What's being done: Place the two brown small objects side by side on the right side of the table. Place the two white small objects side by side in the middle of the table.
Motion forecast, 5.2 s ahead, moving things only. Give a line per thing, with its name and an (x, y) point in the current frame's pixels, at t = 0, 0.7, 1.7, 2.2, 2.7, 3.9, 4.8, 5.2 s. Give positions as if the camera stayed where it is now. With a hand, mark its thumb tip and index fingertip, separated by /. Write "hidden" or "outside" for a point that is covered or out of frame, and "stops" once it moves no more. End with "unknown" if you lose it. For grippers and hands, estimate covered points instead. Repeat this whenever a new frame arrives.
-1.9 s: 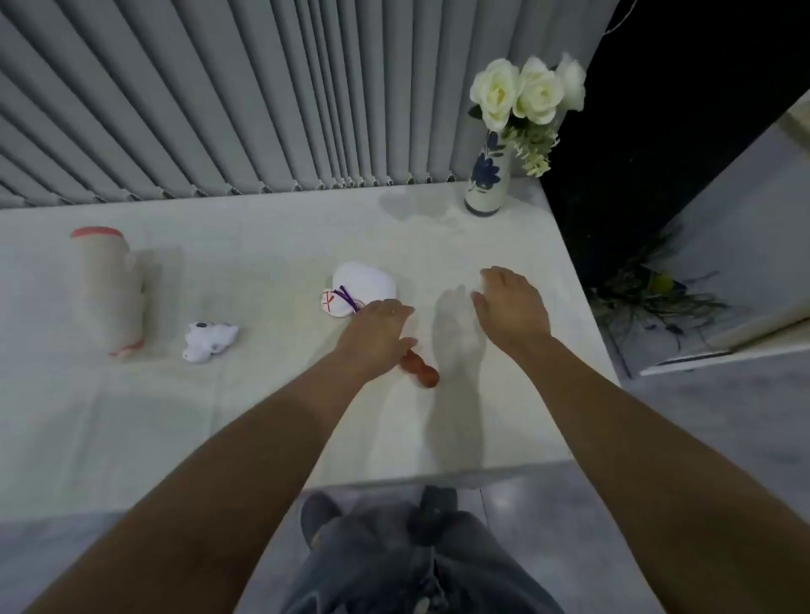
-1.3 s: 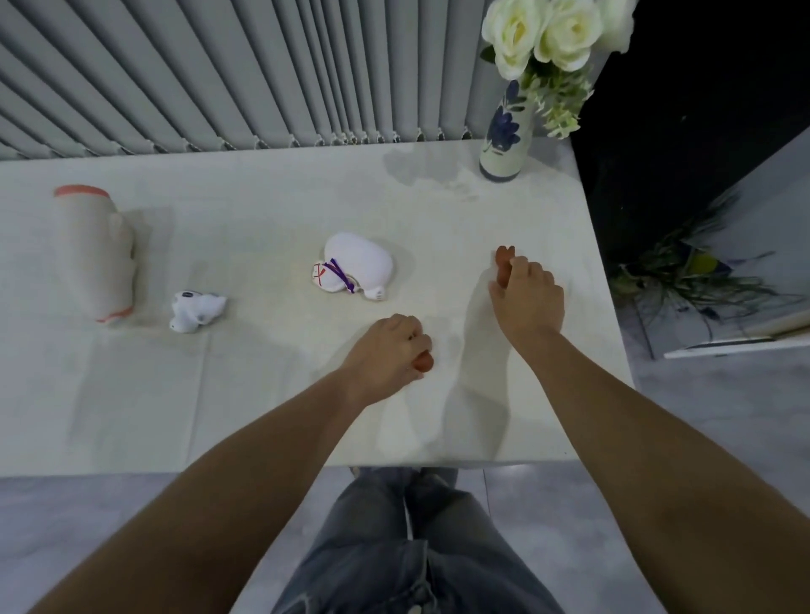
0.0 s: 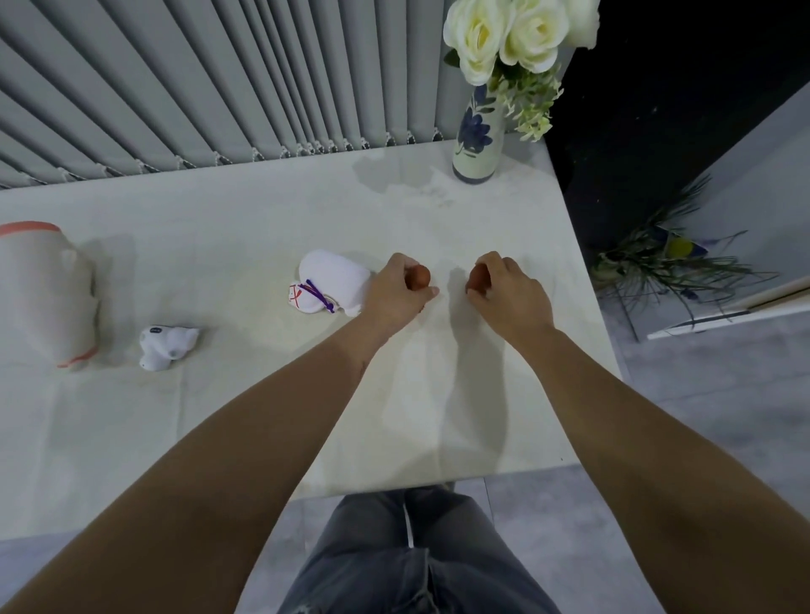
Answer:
small brown figurine: (416, 277) (428, 267) (437, 258) (447, 259) stops
small brown figurine: (478, 279) (472, 267) (471, 258) stops
white animal figurine with purple cord: (330, 282) (330, 282) (330, 282) (330, 282) (330, 282) (323, 257) (353, 256) (356, 261)
tiny white animal figurine: (167, 346) (167, 346) (167, 346) (167, 346) (167, 346) (200, 301) (278, 275) (297, 272)
left hand: (436, 289)/(419, 276) (443, 279)/(431, 254) (440, 268)/(434, 244) (438, 267)/(426, 234) (301, 293)/(296, 268) (207, 308)/(192, 303) (283, 285)/(270, 274) (287, 285)/(283, 270)
right hand: (476, 289)/(484, 277) (472, 278)/(477, 251) (472, 267)/(472, 241) (473, 260)/(482, 230) (362, 283)/(361, 249) (334, 281)/(330, 245) (363, 272)/(368, 253) (378, 277)/(370, 244)

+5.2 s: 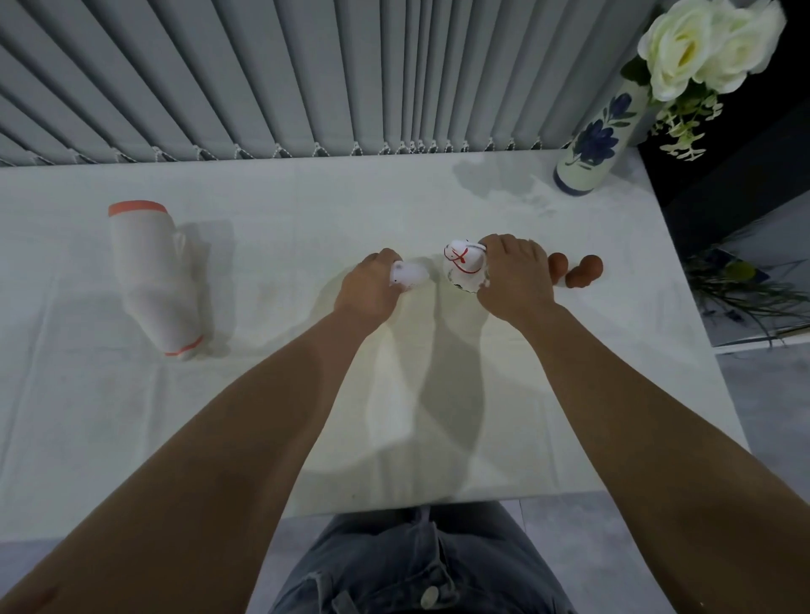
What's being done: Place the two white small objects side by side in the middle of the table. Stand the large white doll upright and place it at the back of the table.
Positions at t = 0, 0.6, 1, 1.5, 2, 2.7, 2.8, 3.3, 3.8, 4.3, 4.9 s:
white animal figurine with purple cord: (468, 265) (480, 262) (479, 261) (481, 261) (492, 261) stops
tiny white animal figurine: (409, 272) (418, 267) (422, 263) stops
large white ceramic doll: (156, 279) (156, 279) (156, 279) (156, 279) (156, 279) (156, 279) (156, 279) (158, 266) (157, 266) (200, 272) (224, 267)
left hand: (401, 284)/(395, 269) (406, 275)/(405, 259) (411, 270)/(411, 254) (413, 271)/(408, 242) (348, 296)/(335, 277) (106, 319)/(98, 270) (111, 328)/(106, 268) (141, 331)/(134, 261) (163, 307)/(120, 243) (199, 301)/(188, 268) (201, 305)/(191, 269)
right hand: (494, 282)/(487, 249) (505, 276)/(493, 245) (510, 278)/(496, 245) (500, 284)/(497, 242) (447, 267)/(457, 233) (156, 349)/(203, 286) (142, 350)/(194, 287) (181, 332)/(204, 289) (124, 288)/(165, 256) (122, 237)/(190, 226) (236, 335)/(258, 254)

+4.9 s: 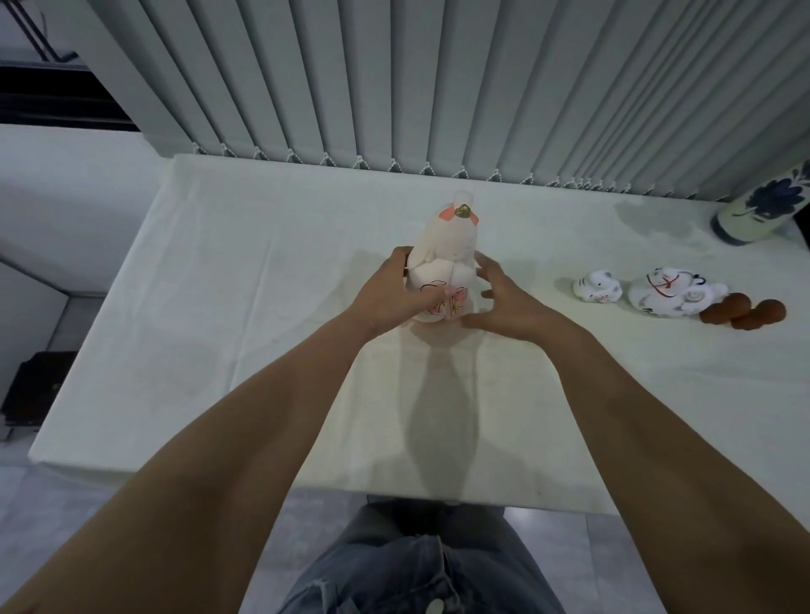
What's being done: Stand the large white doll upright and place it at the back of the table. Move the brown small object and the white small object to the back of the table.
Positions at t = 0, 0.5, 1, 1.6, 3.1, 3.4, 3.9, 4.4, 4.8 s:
large white ceramic doll: (444, 262) (457, 260) (555, 232) (561, 228) (707, 167) (713, 165) (719, 155) stops
left hand: (448, 290)/(425, 259) (463, 297)/(441, 257) (565, 263)/(542, 223) (572, 260)/(543, 219) (705, 197)/(684, 161) (716, 192)/(694, 162) (716, 183)/(688, 158) (756, 286)/(740, 272) (737, 317)/(733, 296)
right hand: (455, 322)/(472, 255) (452, 309)/(472, 271) (541, 281)/(564, 251) (547, 273)/(577, 235) (693, 197)/(713, 185) (697, 203)/(728, 189) (702, 197)/(729, 187) (764, 269)/(766, 255) (770, 315)/(767, 295)

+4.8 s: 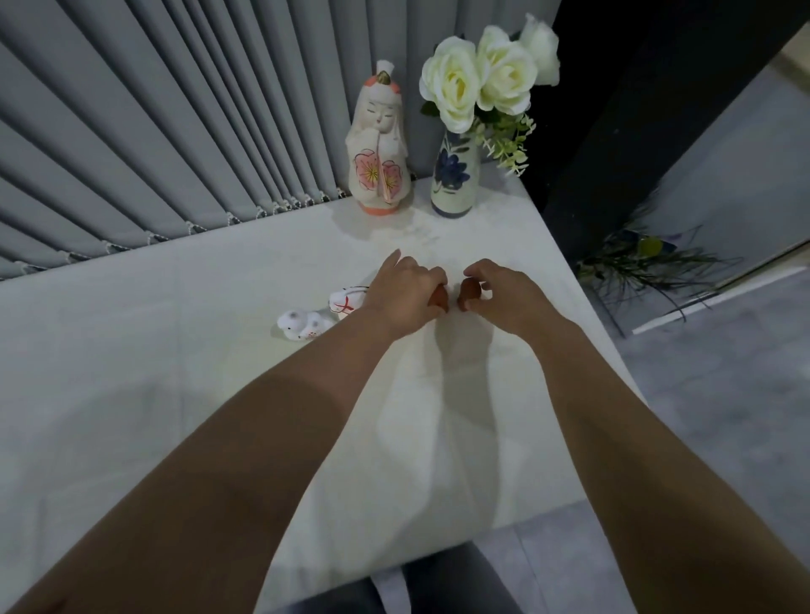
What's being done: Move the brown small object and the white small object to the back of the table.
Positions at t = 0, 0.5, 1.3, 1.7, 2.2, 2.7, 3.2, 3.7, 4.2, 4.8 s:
small brown figurine: (438, 297) (437, 257) (440, 238) stops
small brown figurine: (470, 294) (475, 253) (468, 238) stops
white animal figurine with purple cord: (353, 304) (353, 304) (353, 304) (353, 304) (361, 307) (365, 303) (365, 241) (365, 234) stops
tiny white animal figurine: (304, 325) (304, 325) (304, 325) (304, 325) (300, 330) (288, 322) (290, 235) (294, 225) (300, 213) (305, 213)
left hand: (440, 309)/(438, 285) (443, 263)/(437, 237) (442, 245)/(437, 209) (389, 257)/(378, 234) (302, 310)/(297, 293) (296, 329)/(297, 310) (299, 245)/(300, 229) (307, 237)/(309, 214) (303, 223)/(308, 205) (307, 221)/(313, 201)
right hand: (469, 296)/(467, 273) (478, 259)/(476, 238) (473, 234)/(479, 213) (446, 247)/(448, 225) (372, 329)/(365, 281) (377, 316)/(374, 289) (374, 257)/(377, 230) (382, 247)/(377, 211) stops

